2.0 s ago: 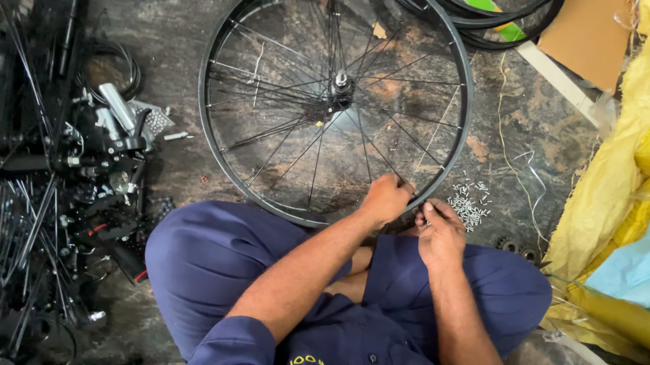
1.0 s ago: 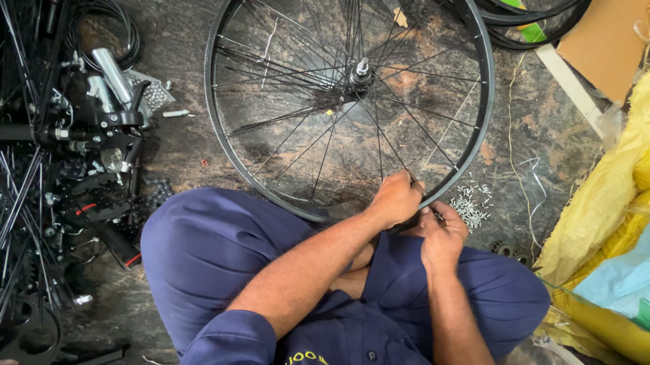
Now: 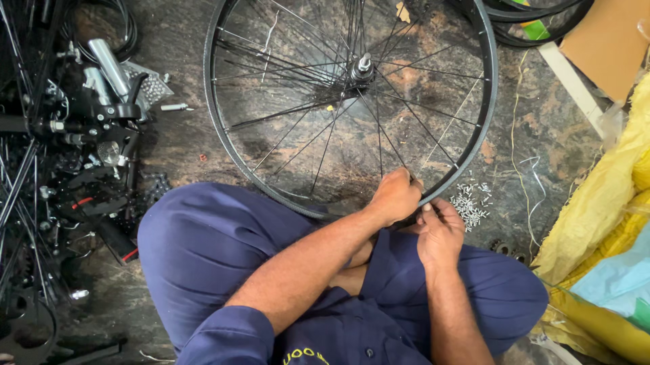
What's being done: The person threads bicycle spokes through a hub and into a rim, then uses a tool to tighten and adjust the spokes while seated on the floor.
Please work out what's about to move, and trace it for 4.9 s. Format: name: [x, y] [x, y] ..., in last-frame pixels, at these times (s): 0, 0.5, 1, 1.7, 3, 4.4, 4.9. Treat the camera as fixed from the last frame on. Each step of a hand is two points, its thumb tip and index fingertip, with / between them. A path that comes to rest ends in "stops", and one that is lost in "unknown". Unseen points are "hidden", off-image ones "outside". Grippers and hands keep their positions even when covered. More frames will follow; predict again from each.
left hand: [420, 181]/[409, 183] [419, 179]/[407, 181] [419, 181]/[408, 183] [413, 194]/[399, 190] [407, 188]/[417, 179] [406, 182]/[415, 175] [408, 182]/[418, 177]
right hand: [426, 206]/[428, 199] [421, 204]/[423, 198] [420, 204]/[422, 197] [417, 197]/[419, 192] [402, 197]/[406, 193] stops

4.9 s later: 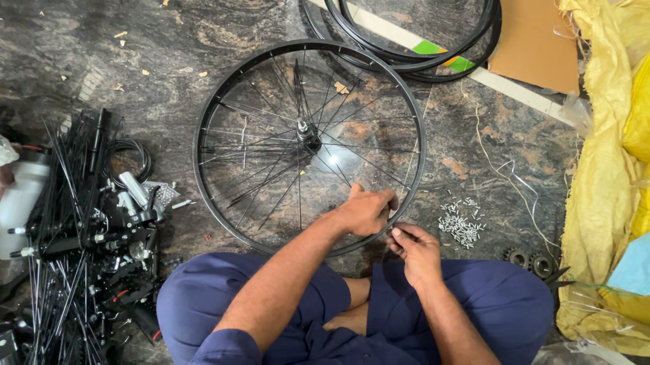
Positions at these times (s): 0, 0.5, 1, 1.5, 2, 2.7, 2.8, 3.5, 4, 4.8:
left hand: [384, 214]/[393, 207] [383, 215]/[393, 207] [384, 217]/[394, 207] [371, 200]/[354, 193] [362, 224]/[356, 218] [372, 215]/[367, 207] stops

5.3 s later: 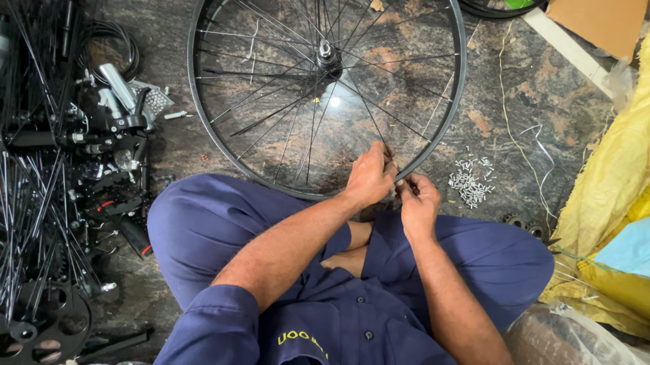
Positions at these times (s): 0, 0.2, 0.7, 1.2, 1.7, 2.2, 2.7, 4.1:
left hand: [392, 164]/[388, 155] [393, 163]/[387, 155] [403, 165]/[410, 146] [399, 173]/[407, 159] [400, 170]/[408, 154] stops
right hand: [399, 180]/[399, 178] [401, 179]/[402, 178] [404, 176]/[408, 172] stops

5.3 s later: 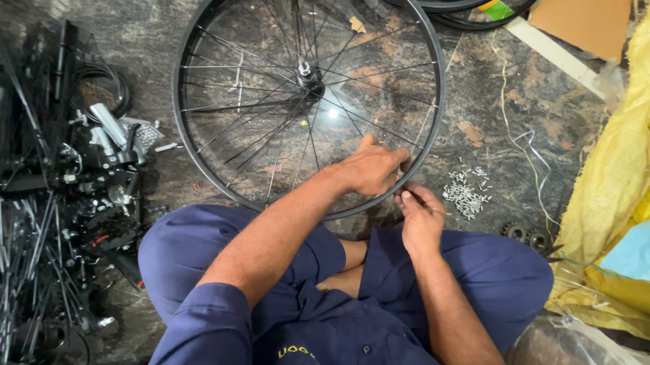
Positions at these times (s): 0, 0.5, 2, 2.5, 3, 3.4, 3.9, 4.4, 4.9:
black spoked bicycle wheel: [311, 88] [316, 89] [330, 86] [346, 100] [354, 103] [354, 98] [355, 94] [315, 88] [307, 81]
handful of silver spoke nipples: hidden hidden [396, 206] [402, 213] [403, 212] [404, 211] [406, 210] [396, 197] [410, 198]
left hand: [391, 178]/[404, 168] [394, 180]/[407, 167] [362, 122]/[363, 116] [308, 118]/[302, 114] [348, 113]/[343, 105] [366, 153]/[345, 130] [363, 188]/[347, 175] [384, 170]/[372, 171] [393, 162]/[381, 162]
right hand: [406, 193]/[407, 185] [402, 197]/[404, 190] [408, 183]/[395, 187] [411, 189]/[394, 193] [409, 192]/[394, 196] [409, 188]/[394, 193] [411, 186]/[396, 193] [399, 195]/[398, 185] [416, 185]/[417, 179]

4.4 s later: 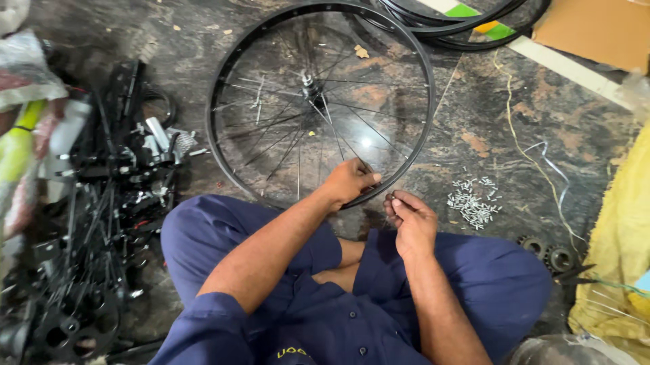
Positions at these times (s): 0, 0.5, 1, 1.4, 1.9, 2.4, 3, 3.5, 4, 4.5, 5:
black spoked bicycle wheel: [319, 101] [318, 99] [320, 99] [321, 99] [321, 97] [323, 90] [325, 100] [336, 99] stops
handful of silver spoke nipples: [392, 203] [406, 205] [410, 206] [406, 203] [410, 198] [413, 194] [405, 198] [412, 200] [411, 201] [408, 201] hidden
left hand: [379, 175]/[370, 177] [387, 167]/[378, 168] [386, 167]/[377, 166] [384, 169]/[376, 165] [386, 168]/[377, 165] [381, 178]/[378, 169] [387, 179]/[390, 167] [390, 181]/[397, 169] [389, 178]/[398, 169] [391, 173]/[399, 170] [395, 175]/[404, 167]
right hand: [395, 201]/[395, 192] [412, 192]/[414, 188] [412, 185]/[415, 183] [408, 189]/[411, 183] [401, 188]/[403, 182] [399, 186]/[402, 180] [389, 190]/[397, 185] [397, 191]/[400, 186] [397, 190]/[404, 186] [404, 202]/[406, 192] [401, 199]/[401, 195]

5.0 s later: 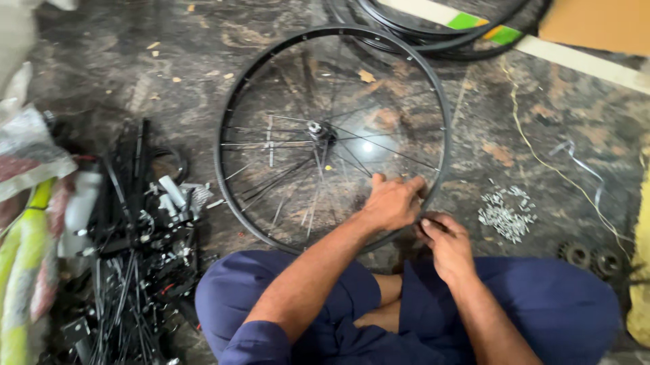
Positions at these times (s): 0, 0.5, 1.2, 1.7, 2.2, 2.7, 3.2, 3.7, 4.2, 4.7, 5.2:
black spoked bicycle wheel: [330, 139] [331, 137] [336, 137] [333, 141] [308, 140] stops
left hand: [416, 205]/[423, 194] [415, 207]/[421, 193] [418, 207]/[425, 190] [391, 218]/[388, 214] [377, 212]/[362, 204] [382, 204]/[373, 198] [381, 210]/[373, 201] [388, 204]/[379, 198] stops
right hand: [425, 222]/[424, 217] [425, 219]/[427, 217] [420, 223]/[417, 219] [415, 222]/[414, 220] [409, 225]/[409, 218] [411, 217]/[407, 213] [400, 224]/[404, 220] [402, 221]/[404, 216] stops

